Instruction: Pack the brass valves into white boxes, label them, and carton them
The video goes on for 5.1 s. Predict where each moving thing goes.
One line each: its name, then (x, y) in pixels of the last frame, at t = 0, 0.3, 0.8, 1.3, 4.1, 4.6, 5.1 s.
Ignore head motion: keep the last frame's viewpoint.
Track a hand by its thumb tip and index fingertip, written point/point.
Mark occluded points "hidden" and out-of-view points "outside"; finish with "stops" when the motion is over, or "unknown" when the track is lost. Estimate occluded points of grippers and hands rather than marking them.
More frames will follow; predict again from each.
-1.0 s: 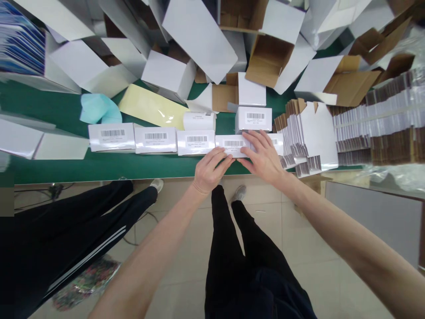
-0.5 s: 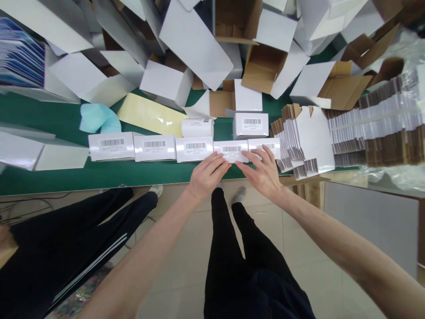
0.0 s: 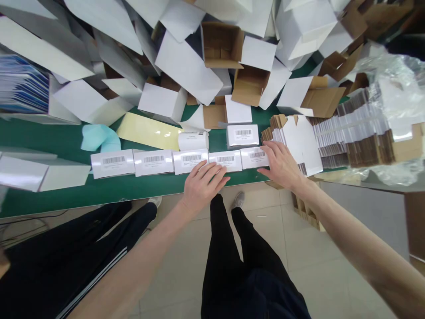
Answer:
white box with barcode label: (225, 161) (227, 163) (222, 209) (320, 206) hidden hidden hidden
white box with barcode label: (254, 157) (254, 156) (357, 232) outside (359, 181) hidden hidden
left hand: (225, 180)/(228, 168) (229, 172)/(226, 151) (280, 228)/(268, 197) outside unknown
right hand: (260, 168)/(259, 148) (259, 167)/(254, 145) (346, 253)/(360, 230) outside (365, 187)/(361, 187) unknown

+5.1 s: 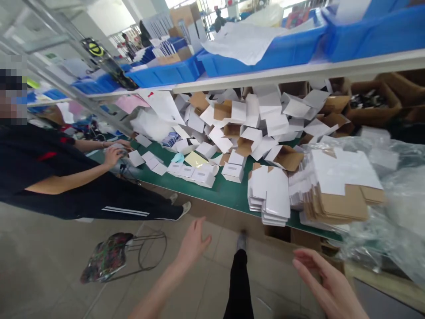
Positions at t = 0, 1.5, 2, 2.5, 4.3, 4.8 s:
white box with barcode label: (204, 178) outside outside outside outside hidden
white box with barcode label: (232, 172) hidden outside outside stops
left hand: (210, 231)/(207, 220) outside unknown

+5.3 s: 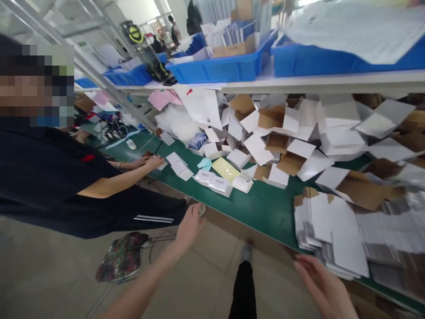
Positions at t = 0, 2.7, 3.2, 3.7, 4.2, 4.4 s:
white box with barcode label: (221, 186) (221, 186) (221, 186) (221, 186) (221, 186) outside
white box with barcode label: (204, 178) hidden outside outside outside outside

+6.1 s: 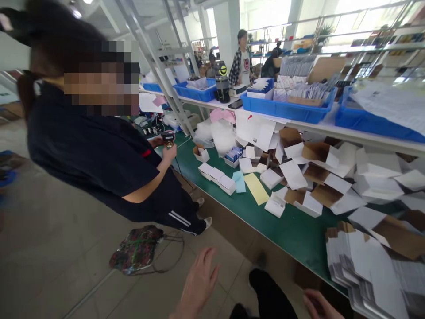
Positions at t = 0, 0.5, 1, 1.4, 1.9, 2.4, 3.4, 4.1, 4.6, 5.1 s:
plain white box: (227, 184) (227, 184) (225, 182) (256, 205) (264, 208) stops
plain white box: (216, 176) (216, 176) (217, 176) (243, 199) (249, 200) stops
plain white box: (205, 170) (205, 160) (208, 166) (229, 187) (233, 193) stops
yellow sticker sheet: (256, 189) (256, 189) (256, 189) (256, 189) (255, 187) (265, 192) (269, 217) (257, 231) (248, 175) (248, 175)
left hand: (213, 263)/(217, 248) (205, 171)/(212, 162) (208, 171)/(217, 167) (229, 189)/(239, 185) (234, 201)/(236, 194) (238, 190)/(240, 183) (258, 202)/(264, 196) (249, 212)/(256, 207) (240, 217)/(239, 215) (253, 223)/(255, 223)

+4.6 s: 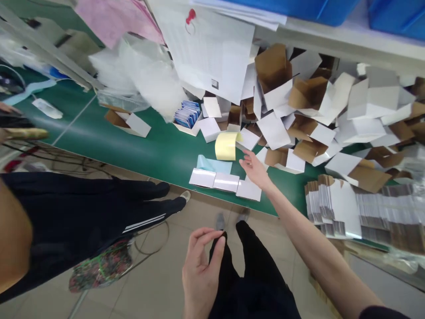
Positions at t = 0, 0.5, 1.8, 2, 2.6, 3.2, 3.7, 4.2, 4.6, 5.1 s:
left hand: (221, 242)/(220, 238) (240, 225)/(242, 224) (245, 200)/(249, 198) (245, 201)/(249, 198) (245, 201)/(249, 199) (244, 200)/(249, 199) (246, 203)/(248, 199) (246, 201)/(248, 198) (245, 201)/(246, 201) (243, 199)/(248, 201)
right hand: (241, 163)/(241, 157) (248, 228)/(247, 226) (251, 203)/(250, 203) (251, 203)/(250, 203) (250, 202)/(249, 202) (249, 203)/(248, 203) (250, 202)/(248, 202) (251, 203)/(254, 198) (252, 202)/(251, 201) (251, 200)/(247, 199)

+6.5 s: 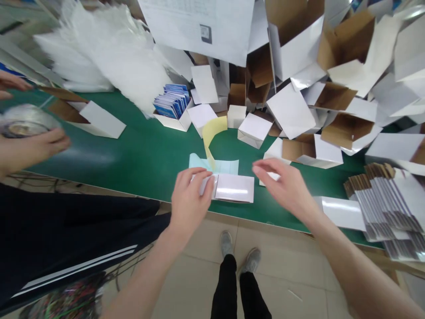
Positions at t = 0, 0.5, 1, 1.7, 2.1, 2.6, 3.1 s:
yellow sticker sheet: (212, 134) (222, 152) (255, 187) (254, 200) (244, 201) (228, 190) (222, 152)
left hand: (211, 180)/(212, 174) (198, 178)/(193, 165) (228, 195)/(229, 175) (225, 211)/(235, 204) (214, 213)/(220, 207) (198, 208)/(203, 206) (217, 204)/(226, 191)
right hand: (255, 169)/(253, 167) (228, 158)/(229, 154) (249, 194)/(265, 164) (246, 212)/(245, 197) (237, 205)/(237, 191) (217, 196)/(215, 182) (229, 204)/(234, 177)

